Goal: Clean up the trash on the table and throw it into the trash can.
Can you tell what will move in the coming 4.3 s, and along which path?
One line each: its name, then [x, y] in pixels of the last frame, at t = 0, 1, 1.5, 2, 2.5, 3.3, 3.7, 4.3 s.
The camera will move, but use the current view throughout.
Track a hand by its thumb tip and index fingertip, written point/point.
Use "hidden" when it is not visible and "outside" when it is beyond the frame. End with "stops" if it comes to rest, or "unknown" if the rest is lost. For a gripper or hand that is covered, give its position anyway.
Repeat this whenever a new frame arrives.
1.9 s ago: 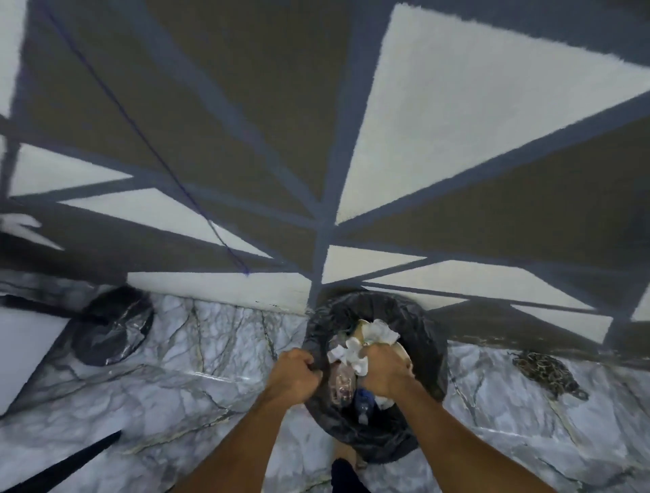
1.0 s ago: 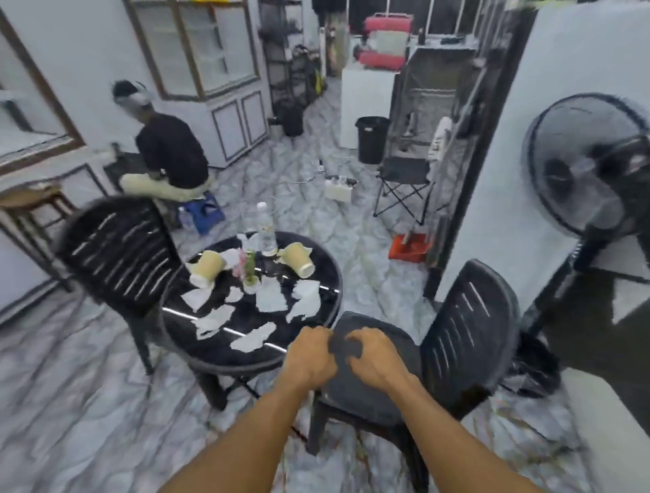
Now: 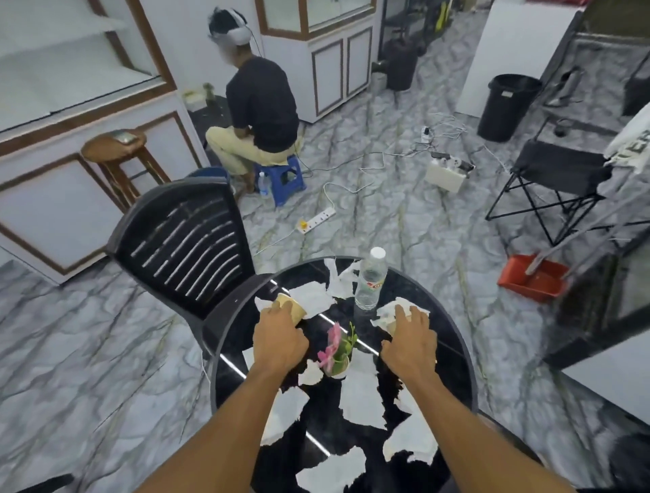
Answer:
brown paper cup: [290, 308] [341, 292] outside hidden hidden hidden hidden hidden
brown paper cup: [399, 325] [448, 353] outside hidden hidden hidden hidden hidden
left hand: [296, 332]/[293, 314] [336, 318]/[322, 267] outside unknown
right hand: [383, 342]/[399, 306] [446, 393]/[478, 346] unknown

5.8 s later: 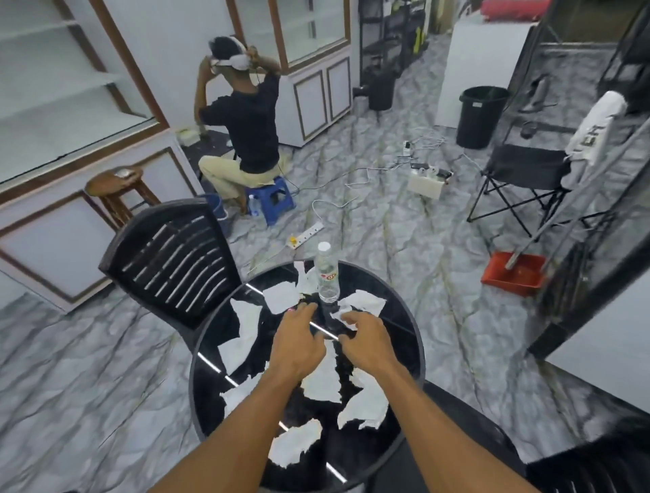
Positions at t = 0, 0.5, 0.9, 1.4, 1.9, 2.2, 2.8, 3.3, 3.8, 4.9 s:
clear plastic bottle with white cap: [327, 273] [327, 267] [344, 279] [474, 323] outside hidden hidden outside outside hidden
left hand: [320, 334]/[316, 310] [327, 270]/[320, 242] [333, 272]/[334, 257] [466, 356]/[477, 312] unknown
right hand: [342, 338]/[340, 324] [346, 292]/[349, 276] [348, 302]/[357, 289] [475, 419]/[489, 396] unknown

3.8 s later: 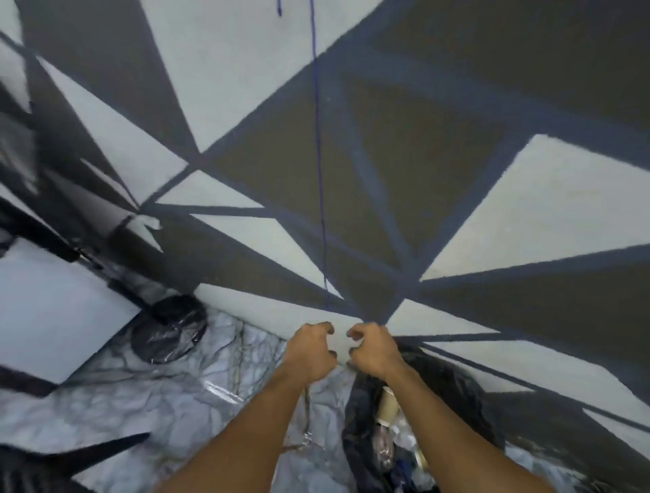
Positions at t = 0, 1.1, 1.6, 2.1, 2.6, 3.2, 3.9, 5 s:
left hand: [334, 353]/[333, 332] outside outside unknown
right hand: [354, 353]/[348, 339] outside outside outside outside outside outside outside

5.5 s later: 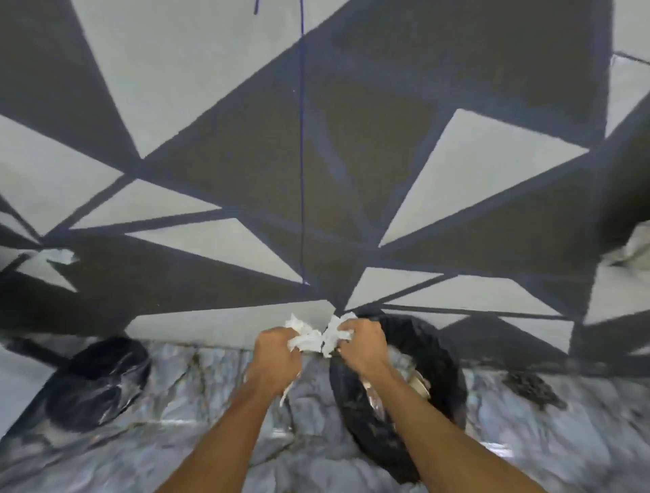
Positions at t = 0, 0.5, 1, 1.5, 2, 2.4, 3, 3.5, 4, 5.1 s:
white tissue scraps: [303, 335] [383, 357] [391, 360] [390, 357] [400, 363] stops
white tissue scraps: [336, 332] [419, 359] [415, 359] [408, 363] [417, 369] stops
left hand: [294, 356]/[300, 353] [386, 338]/[392, 343] [413, 328]/[419, 324] [423, 321]/[420, 312] [365, 324]/[360, 313] [181, 457]/[163, 439] unknown
right hand: [343, 343]/[337, 332] [435, 349]/[434, 341] [445, 338]/[443, 329] [440, 334]/[442, 332] [382, 314]/[373, 314] [207, 414]/[195, 419] unknown

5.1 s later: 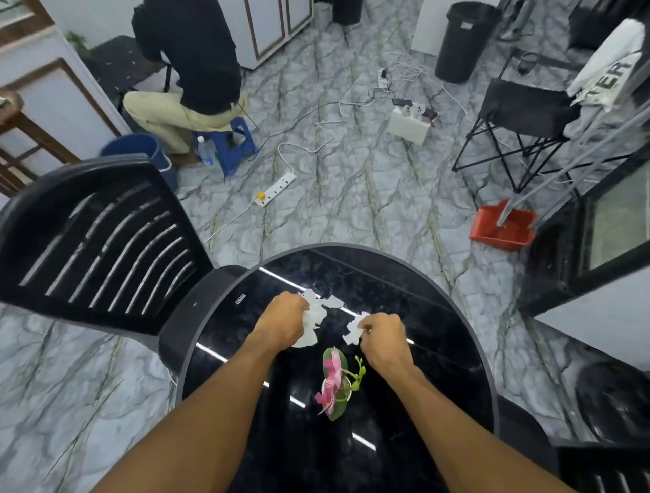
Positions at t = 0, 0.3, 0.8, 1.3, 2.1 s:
white tissue scraps: [313, 316] [346, 290] outside hidden hidden
torn white tissue: [355, 328] [391, 309] outside hidden hidden
left hand: [286, 319]/[294, 324] [325, 290]/[330, 298] outside unknown
right hand: [377, 337]/[360, 339] [416, 322]/[402, 313] outside unknown

